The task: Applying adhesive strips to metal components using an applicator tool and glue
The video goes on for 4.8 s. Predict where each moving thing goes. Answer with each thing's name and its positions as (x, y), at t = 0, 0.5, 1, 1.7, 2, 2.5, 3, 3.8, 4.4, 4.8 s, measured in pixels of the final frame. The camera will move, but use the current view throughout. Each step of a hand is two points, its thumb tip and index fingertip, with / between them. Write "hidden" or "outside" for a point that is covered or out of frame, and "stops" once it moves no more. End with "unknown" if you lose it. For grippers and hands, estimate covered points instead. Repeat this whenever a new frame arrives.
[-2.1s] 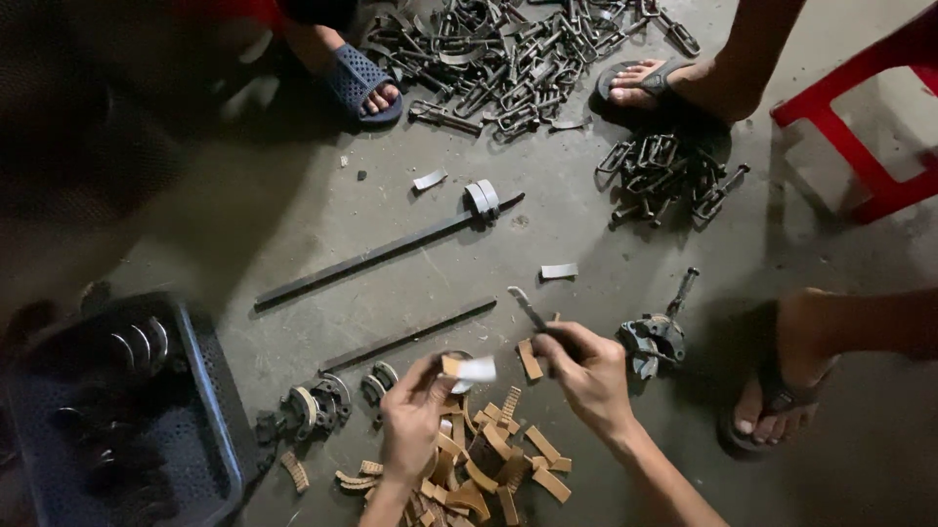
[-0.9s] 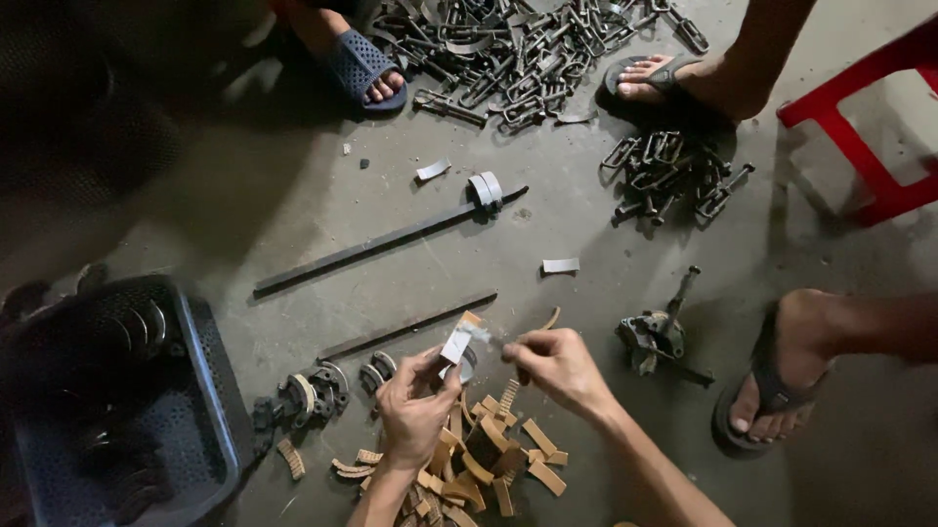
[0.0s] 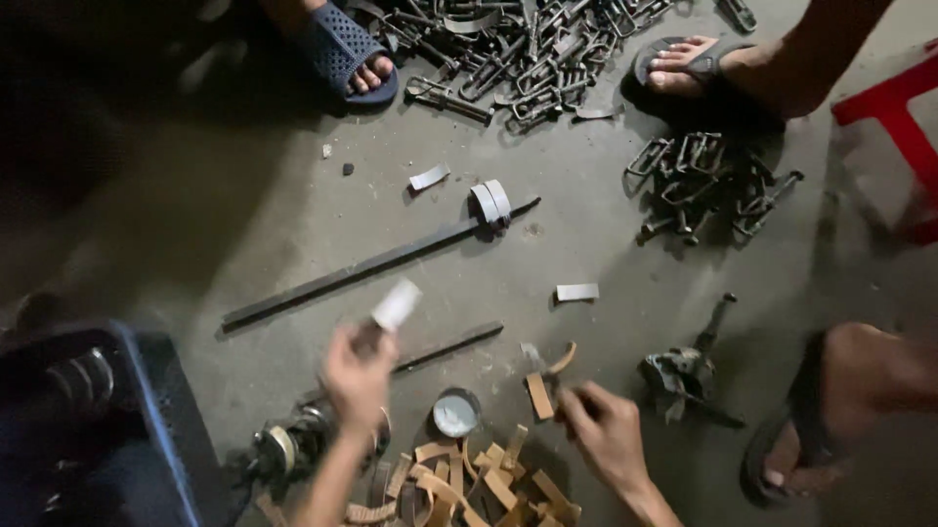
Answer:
metal glue spatula: (542, 372) (546, 429) (595, 394) (551, 401) (510, 406) (525, 402) (540, 364) (514, 349) (509, 394) (511, 401)
curved tan lining strip: (396, 305) (409, 161) stops
curved tan lining strip: (539, 395) (539, 395) (541, 386) (495, 384) (491, 395) (489, 390) (484, 393) (495, 395) (473, 383) (479, 384)
left hand: (390, 339)/(376, 332) (376, 182)/(363, 165) (525, 376)/(533, 361) (489, 416)/(473, 393) (487, 433)/(470, 410) (486, 427)/(463, 406) (479, 428)/(461, 409) (490, 432)/(473, 397) (469, 421)/(454, 405) (471, 424)/(457, 416)
right hand: (561, 399)/(555, 405) (563, 452)/(558, 452) (609, 421)/(598, 409) (568, 429)/(555, 431) (523, 423)/(524, 442) (546, 427)/(538, 412) (552, 387)/(544, 385) (523, 387)/(517, 375) (526, 409)/(519, 418) (526, 415)/(521, 412)

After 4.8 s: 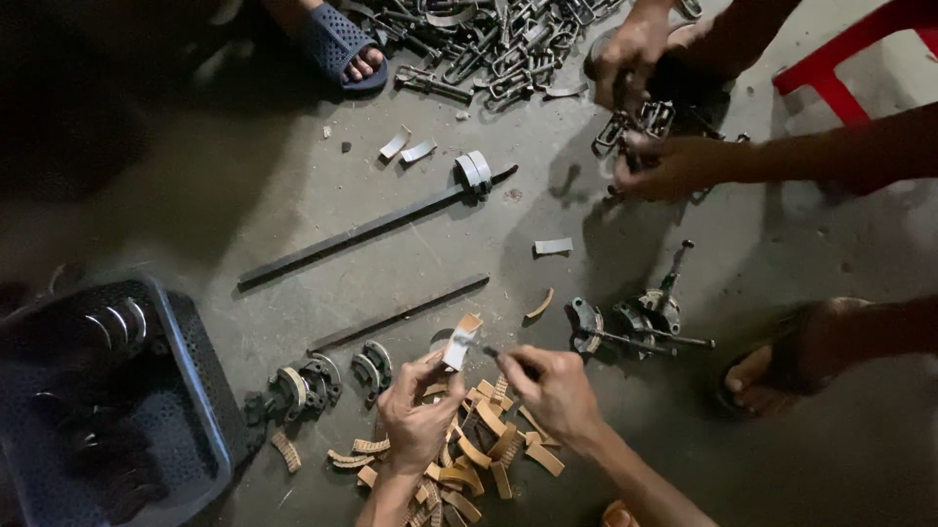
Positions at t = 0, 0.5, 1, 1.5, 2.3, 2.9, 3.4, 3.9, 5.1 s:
metal glue spatula: (491, 353) (557, 323) (558, 375) (468, 369) (480, 383) (478, 379) (477, 375) (471, 371) (469, 327)
curved tan lining strip: (462, 341) (451, 304) (530, 233) (530, 233) (530, 233) (530, 233) (530, 233) (530, 233) hidden
curved tan lining strip: (541, 305) (541, 305) (541, 305) (541, 305) (541, 305) (543, 326) (368, 330) (392, 362) (433, 344)
left hand: (455, 373)/(442, 365) (445, 332)/(436, 314) (506, 251)/(500, 227) (446, 399)/(428, 336) (428, 349)/(442, 321) (531, 314)/(529, 311) (362, 359)/(346, 335) (394, 389)/(384, 378) (436, 375)/(418, 367)
right hand: (504, 363)/(500, 362) (568, 345)/(560, 351) (576, 396)/(568, 404) (484, 373)/(494, 376) (481, 395)/(487, 386) (478, 402)/(477, 374) (487, 387)/(482, 367) (488, 388)/(477, 387) (481, 348)/(477, 346)

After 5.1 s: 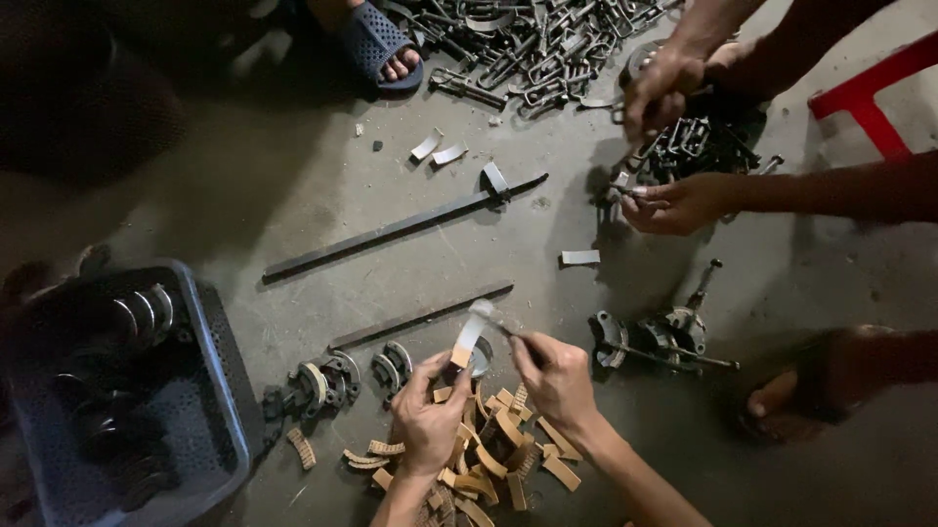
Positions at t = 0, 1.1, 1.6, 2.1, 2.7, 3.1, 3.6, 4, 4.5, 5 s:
metal glue spatula: (501, 324) (505, 308) (501, 332) (496, 332) (539, 376) (550, 383) (489, 358) (485, 357) (484, 375) (499, 376)
curved tan lining strip: (469, 337) (461, 340) (453, 333) (464, 342) (491, 272) (551, 235) stops
curved metal clutch shoe: (384, 372) (384, 372) (384, 372) (384, 372) (384, 372) (384, 372) (384, 372) (372, 375) (427, 371) (449, 378)
left hand: (467, 369)/(450, 360) (458, 371)/(441, 354) (451, 367)/(435, 352) (460, 373)/(442, 362) (482, 292)/(476, 270) (518, 247)/(517, 230) (258, 401)/(249, 383) (384, 404)/(379, 395) (437, 408)/(443, 395) (465, 425)/(462, 407)
right hand: (513, 345)/(508, 343) (520, 330)/(509, 330) (515, 351)/(509, 351) (511, 349)/(507, 351) (551, 400)/(549, 389) (566, 407)/(566, 396) (497, 378)/(498, 367) (495, 376)/(499, 364) (501, 393)/(496, 401) (518, 392)/(513, 395)

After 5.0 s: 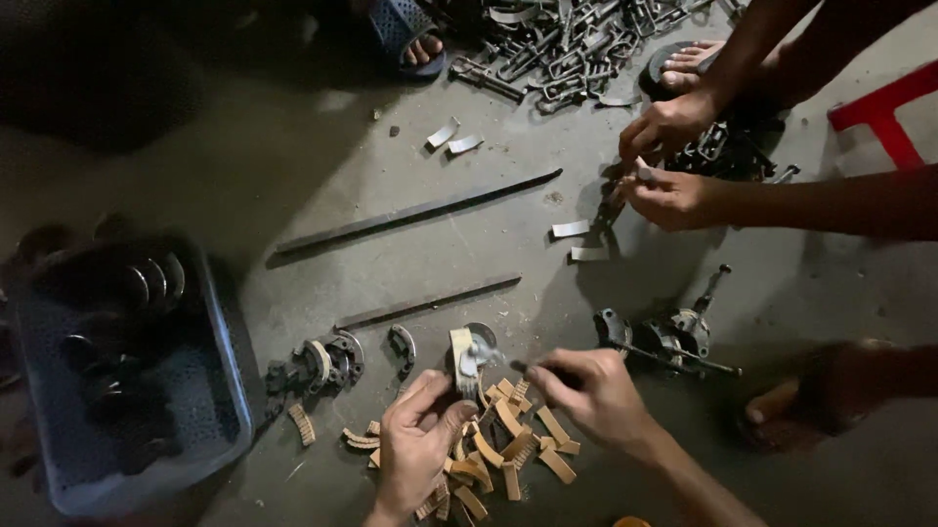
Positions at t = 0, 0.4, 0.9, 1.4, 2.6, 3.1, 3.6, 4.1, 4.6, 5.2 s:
metal glue spatula: (511, 363) (503, 390) (513, 374) (538, 340) (500, 386) (499, 385) (513, 374) (521, 346) (580, 362) (579, 364)
curved metal clutch shoe: (463, 360) (472, 363) (481, 387) (481, 384) (462, 367) (476, 374) (487, 401) (486, 374) (524, 179) (524, 166)
left hand: (476, 408)/(473, 390) (482, 414)/(481, 388) (475, 430)/(484, 404) (472, 428)/(482, 401) (468, 412)/(473, 397) (478, 420)/(480, 392) (473, 441)/(486, 413) (487, 420)/(492, 392) (529, 200)/(521, 191) (500, 281)/(495, 285)
right hand: (530, 380)/(525, 382) (524, 401)/(521, 397) (528, 385)/(527, 389) (556, 362)/(542, 362) (520, 403)/(520, 401) (519, 395)/(522, 399) (526, 384)/(527, 388) (542, 375)/(536, 348) (586, 390)/(585, 380) (592, 391)/(593, 383)

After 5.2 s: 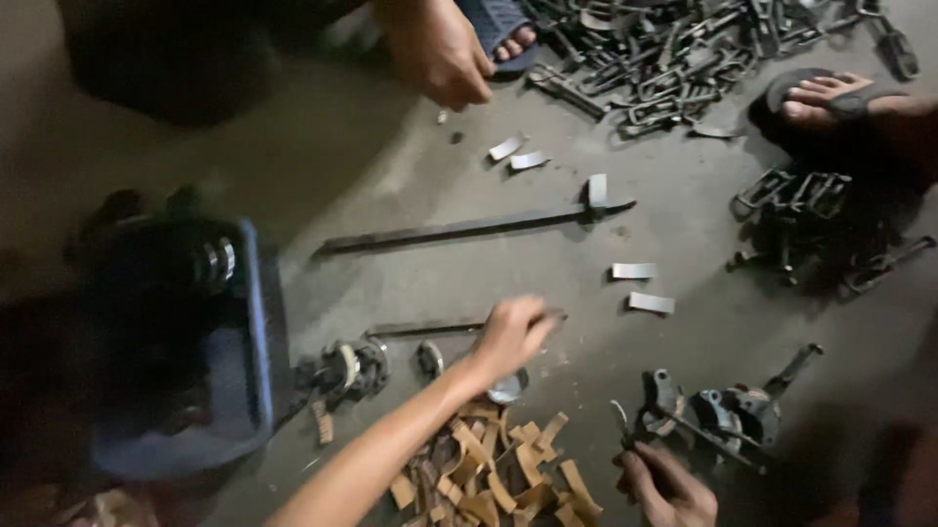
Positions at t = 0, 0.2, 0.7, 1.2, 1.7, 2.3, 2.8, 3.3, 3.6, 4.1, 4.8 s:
metal glue spatula: (624, 426) (577, 429) (563, 455) (580, 445) (580, 459) (567, 470) (556, 479) (575, 453) (584, 445) (641, 430) (620, 447)
curved metal clutch shoe: (308, 372) (308, 372) (315, 364) (343, 435) (524, 433) (523, 440) (535, 456) (545, 486) (548, 485) (562, 279) (607, 194)
left hand: (553, 320)/(547, 323) (399, 423)/(400, 412) (312, 390)/(300, 382) (320, 479)/(324, 448) (528, 484)/(532, 452) (524, 482)/(527, 463) (528, 498)/(530, 466) (522, 512)/(532, 490) (517, 515)/(527, 492) (544, 303)/(541, 288) (571, 247)/(573, 234)
right hand: (634, 461)/(637, 451) (586, 458)/(583, 446) (573, 489)/(570, 475) (583, 472)/(583, 448) (600, 482)/(594, 497) (590, 498)/(589, 502) (581, 496)/(584, 502) (590, 470)/(594, 487) (594, 461)/(598, 482) (643, 455)/(626, 452) (629, 471)/(621, 471)

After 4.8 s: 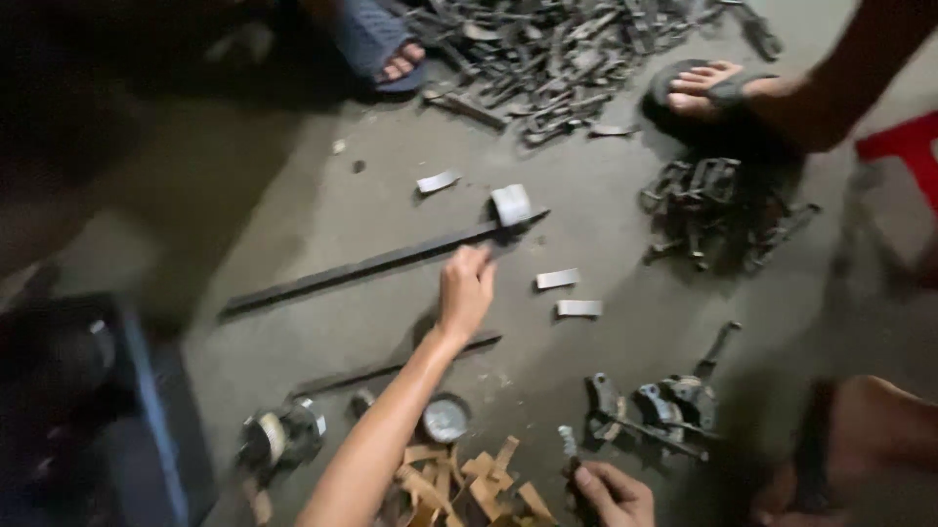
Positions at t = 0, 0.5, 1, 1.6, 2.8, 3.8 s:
metal glue spatula: (572, 454) (525, 453) (524, 453) outside outside (539, 437)
curved metal clutch shoe: (268, 438) (268, 438) (294, 481) outside outside outside
left hand: (490, 267)/(490, 254) (279, 494)/(266, 473) (281, 472)/(294, 453) outside outside outside/(498, 505)
right hand: (583, 477)/(576, 478) (537, 475)/(529, 467) (538, 485)/(532, 465) outside outside (559, 471)/(557, 445)

